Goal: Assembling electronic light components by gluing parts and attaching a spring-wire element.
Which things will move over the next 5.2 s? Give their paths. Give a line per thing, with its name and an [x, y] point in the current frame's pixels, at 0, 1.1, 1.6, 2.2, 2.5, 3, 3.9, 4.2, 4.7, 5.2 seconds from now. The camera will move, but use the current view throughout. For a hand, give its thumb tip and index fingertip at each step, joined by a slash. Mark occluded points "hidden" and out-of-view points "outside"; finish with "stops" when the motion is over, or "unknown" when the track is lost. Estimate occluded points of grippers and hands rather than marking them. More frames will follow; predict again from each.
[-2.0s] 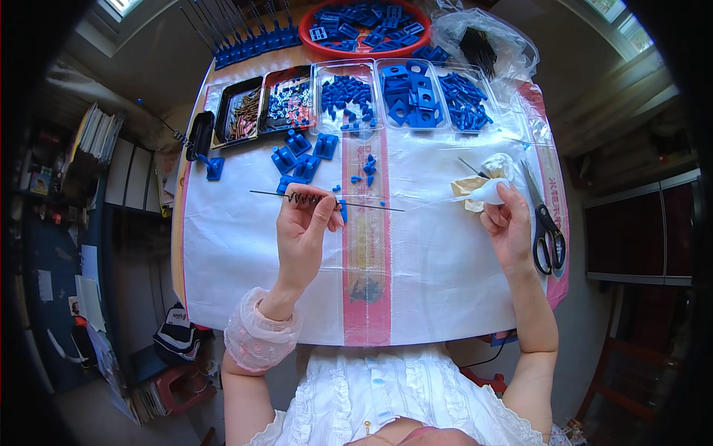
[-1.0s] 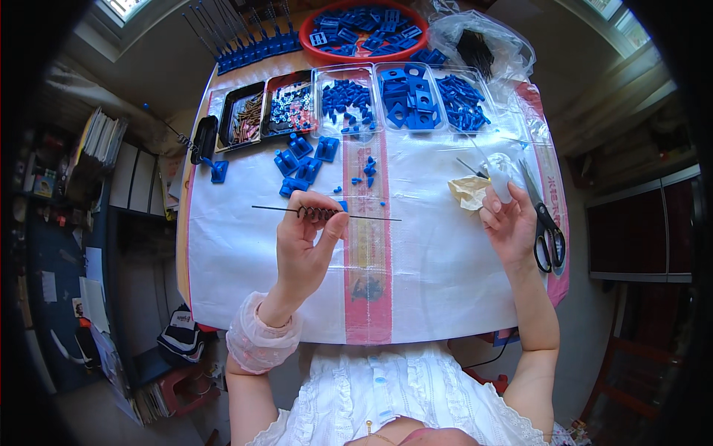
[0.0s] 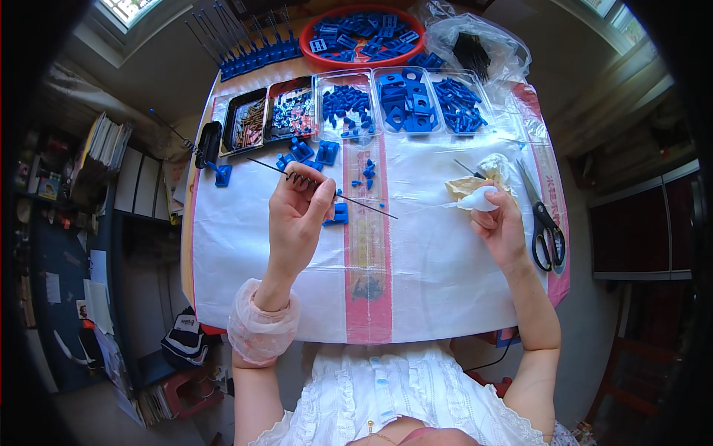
black coiled spring wire: [303, 181] [308, 184] [306, 183] [342, 214] [340, 213] [338, 212] [334, 209] stops
white glue bottle: [479, 200] [478, 200] [479, 201] [487, 186] [477, 174] [433, 146] [432, 155] stops
crumpled cream wiping cloth: [465, 191] [465, 191] [465, 191] [465, 191] [465, 191] [465, 191] [465, 191] [460, 194] [401, 229] [411, 210]
left hand: [330, 182]/[323, 185] [333, 186]/[326, 188] [332, 185]/[324, 188] [362, 217]/[348, 212] [361, 217]/[345, 213] [360, 214]/[343, 214] [352, 212]/[341, 211] stops
right hand: [492, 191]/[485, 192] [489, 194]/[485, 194] [492, 193]/[487, 193] [489, 192]/[484, 173] [478, 182]/[473, 165] [430, 158]/[438, 148] [459, 176]/[468, 159] [466, 203]/[469, 190] [413, 231]/[415, 225] [421, 211]/[423, 209]

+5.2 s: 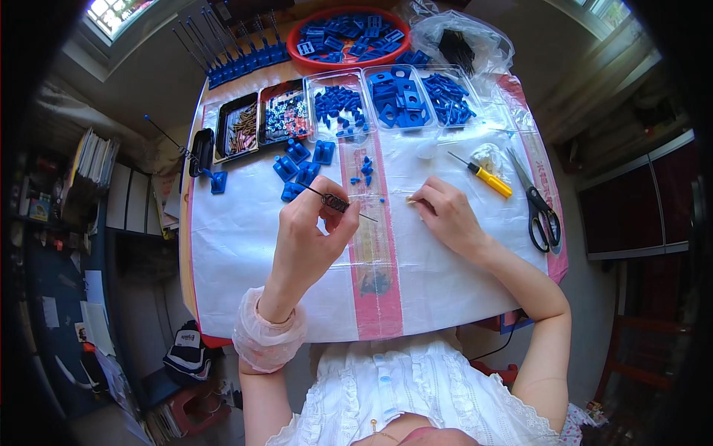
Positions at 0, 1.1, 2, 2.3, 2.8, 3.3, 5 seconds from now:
black coiled spring wire: [336, 203] [361, 199] [434, 155] [448, 142] [448, 146] [441, 148] [436, 155]
crumpled cream wiping cloth: [412, 202] [453, 205] stops
left hand: [357, 204]/[342, 204] [380, 204]/[366, 202] [377, 203]/[378, 198] [396, 226]/[393, 219] [389, 216]/[389, 209] [391, 218]/[390, 209] unknown
right hand: [419, 204]/[422, 201] [385, 218]/[381, 210] [428, 188]/[431, 185] [428, 181]/[431, 176] [414, 183]/[417, 177] [409, 186]/[411, 178] [407, 191]/[411, 184]

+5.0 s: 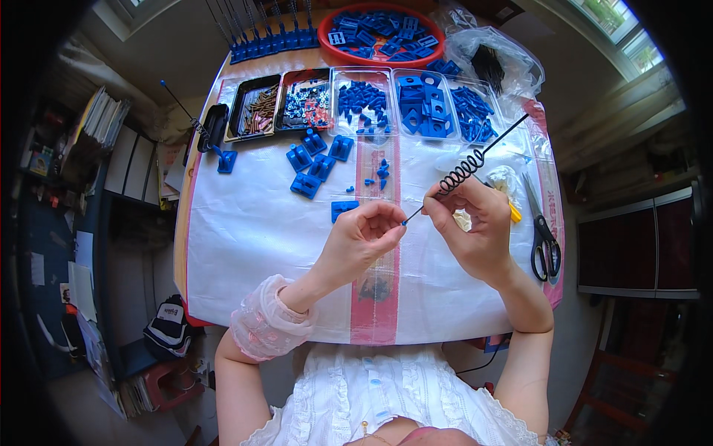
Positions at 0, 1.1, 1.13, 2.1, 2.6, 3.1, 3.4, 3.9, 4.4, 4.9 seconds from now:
black coiled spring wire: [461, 173] [461, 181] [461, 181] [458, 183] [457, 184] [455, 184] stops

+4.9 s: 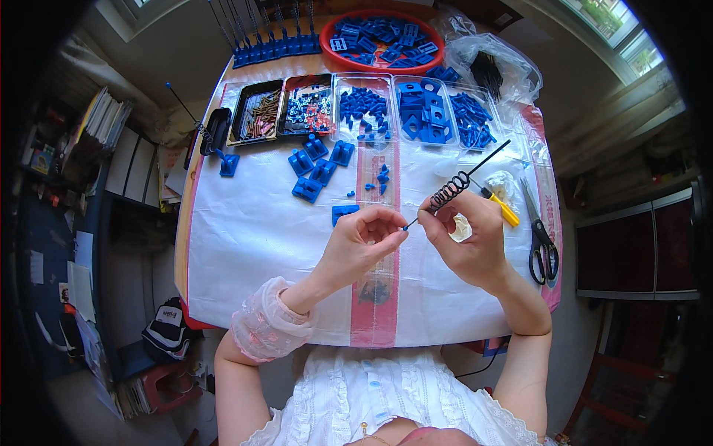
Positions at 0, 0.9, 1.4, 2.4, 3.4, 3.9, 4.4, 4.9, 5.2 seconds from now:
black coiled spring wire: [449, 191] [442, 192] [436, 190] [434, 213] [431, 212] [430, 210] stops
small blue conical connector: [383, 188] [383, 188] [383, 188] [383, 188] hidden hidden [456, 185] [458, 187] [461, 179]
left hand: [404, 235]/[403, 225] [403, 234]/[404, 225] [402, 236]/[404, 224] [380, 210]/[381, 200] [384, 186]/[376, 182] [425, 170]/[427, 161] [451, 172]/[459, 160] [453, 176]/[462, 164] [449, 184]/[460, 172]

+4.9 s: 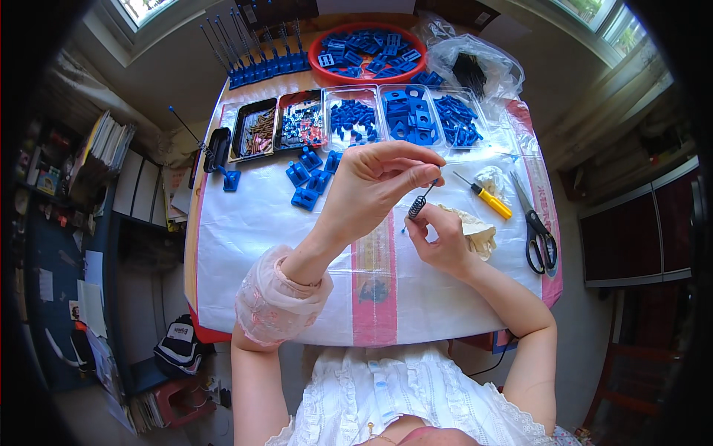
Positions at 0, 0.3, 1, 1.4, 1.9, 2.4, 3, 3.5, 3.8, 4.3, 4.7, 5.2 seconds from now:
black coiled spring wire: [417, 207] [415, 207] [419, 201] [421, 203] [424, 209] [428, 205] [427, 205] [432, 204] [432, 207] [431, 201] [433, 200] [430, 208]
small blue conical connector: [435, 181] [437, 173] [429, 186] [431, 189] [437, 194] [443, 188] [441, 190] [445, 190] [447, 193] [445, 184] [447, 185] [446, 194]
left hand: [430, 172]/[439, 160] [427, 179]/[437, 167] [408, 202]/[416, 166] [383, 223]/[371, 224] [403, 282]/[367, 278] [401, 268]/[365, 273] [399, 265]/[366, 271] [403, 266]/[369, 270] [405, 269]/[372, 273] stops

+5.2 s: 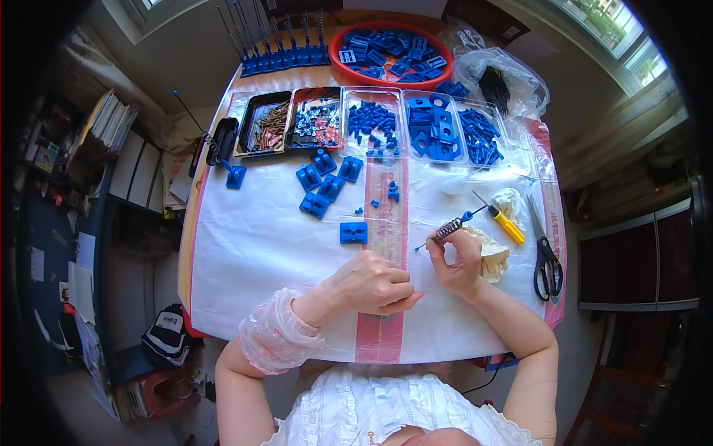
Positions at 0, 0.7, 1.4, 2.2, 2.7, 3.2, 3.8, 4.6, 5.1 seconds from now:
black coiled spring wire: [448, 229] [450, 231] [449, 229] [441, 214] [429, 226] [437, 222] stops
crumpled cream wiping cloth: [491, 253] [491, 253] [491, 253] [491, 253] [491, 253] [472, 239] [447, 240] [440, 253] [444, 256]
small blue conical connector: [467, 216] [468, 219] [469, 216] [456, 198] [436, 217] [446, 209] [451, 214] stops
left hand: [417, 293]/[386, 296] [418, 290]/[388, 291] [417, 290]/[391, 290] [415, 277]/[392, 281] [424, 241]/[434, 221] [434, 235]/[443, 220] stops
right hand: [429, 240]/[435, 241] [429, 240]/[435, 243] [429, 240]/[435, 242] [425, 233]/[432, 234] [420, 241]/[424, 237] [471, 236]/[477, 225] [454, 245]/[452, 237] [425, 250]/[426, 245] [427, 256]/[426, 252]

